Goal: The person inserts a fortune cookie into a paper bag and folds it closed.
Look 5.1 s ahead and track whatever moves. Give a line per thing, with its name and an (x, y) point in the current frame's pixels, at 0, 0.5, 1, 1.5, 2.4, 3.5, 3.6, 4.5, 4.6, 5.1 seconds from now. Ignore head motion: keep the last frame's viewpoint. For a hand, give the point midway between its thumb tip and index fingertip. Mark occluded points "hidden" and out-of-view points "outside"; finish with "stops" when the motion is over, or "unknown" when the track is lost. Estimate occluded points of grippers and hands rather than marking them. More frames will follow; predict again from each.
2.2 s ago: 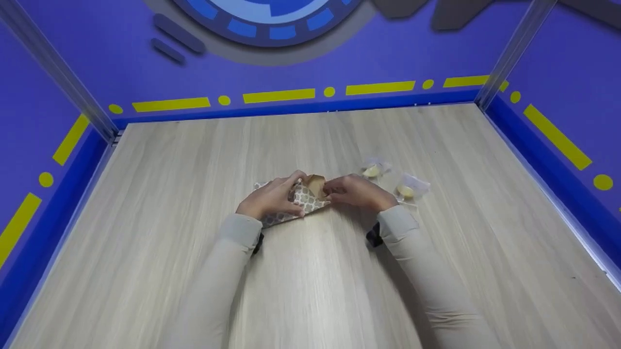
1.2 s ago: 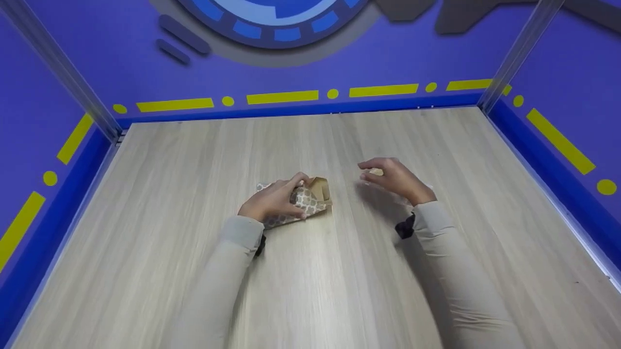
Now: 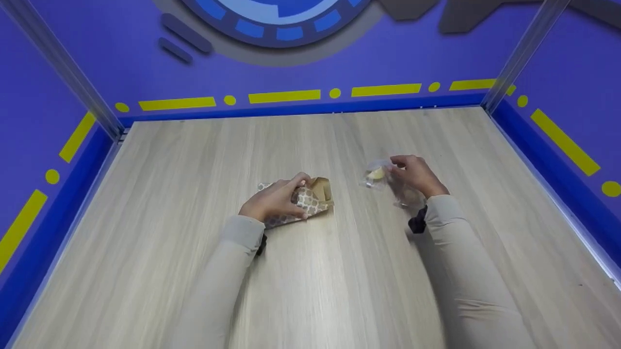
fortune cookie in clear wrapper: (376, 174) (374, 173) (373, 172) (374, 175) (366, 173) (350, 174) (348, 175) (335, 181) (334, 181) (329, 185)
right hand: (393, 167) (394, 171) (393, 173) (391, 175) (384, 172) (368, 174) (366, 175) (354, 181) (353, 182) (346, 185)

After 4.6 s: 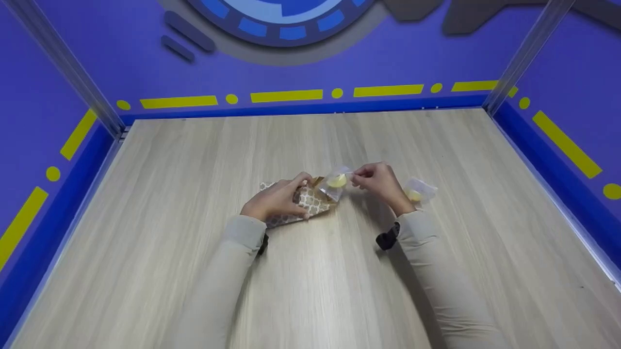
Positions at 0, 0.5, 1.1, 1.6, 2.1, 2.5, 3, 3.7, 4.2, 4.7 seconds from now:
fortune cookie in clear wrapper: (337, 181) (331, 185) (326, 189) stops
right hand: (355, 182) (349, 185) (344, 190) (336, 195) stops

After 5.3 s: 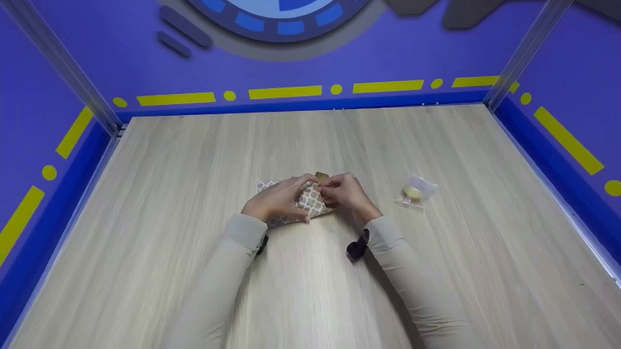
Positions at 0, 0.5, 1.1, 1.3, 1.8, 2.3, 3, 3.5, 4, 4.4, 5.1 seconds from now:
right hand: (323, 194) (330, 180) (328, 172) (323, 172) (327, 172) (332, 179) (361, 175) (389, 171) (411, 172) (423, 178) (428, 187)

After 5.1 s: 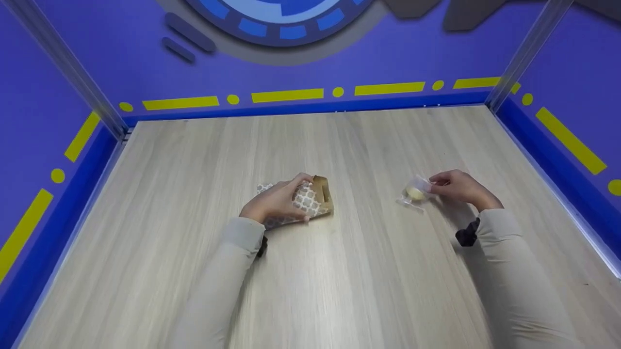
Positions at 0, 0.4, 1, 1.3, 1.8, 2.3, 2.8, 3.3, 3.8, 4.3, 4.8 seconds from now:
fortune cookie in clear wrapper: (415, 193) (413, 195) (409, 193) (405, 190) (402, 188) (395, 187) (386, 186) (379, 182) (367, 179) (357, 178) (349, 178)
right hand: (430, 188) (429, 192) (430, 192) (427, 189) (424, 186) (416, 187) (407, 184) (400, 179) (389, 176) (377, 175) (369, 176)

